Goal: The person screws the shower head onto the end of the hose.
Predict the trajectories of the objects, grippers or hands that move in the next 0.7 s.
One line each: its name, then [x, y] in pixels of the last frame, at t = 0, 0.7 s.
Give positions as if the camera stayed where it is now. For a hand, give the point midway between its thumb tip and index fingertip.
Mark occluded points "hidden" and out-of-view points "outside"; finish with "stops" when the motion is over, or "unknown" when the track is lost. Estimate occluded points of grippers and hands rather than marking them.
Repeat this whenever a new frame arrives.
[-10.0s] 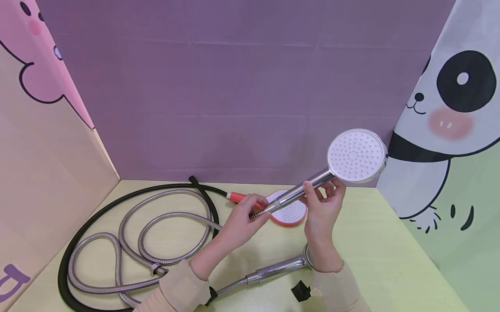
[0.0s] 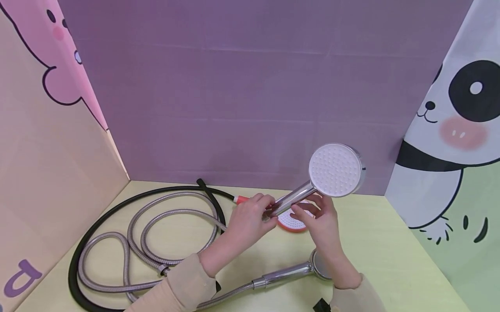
chrome shower head with white face: [322, 179] [311, 184]
left hand: [268, 211] [257, 211]
right hand: [292, 197] [322, 202]

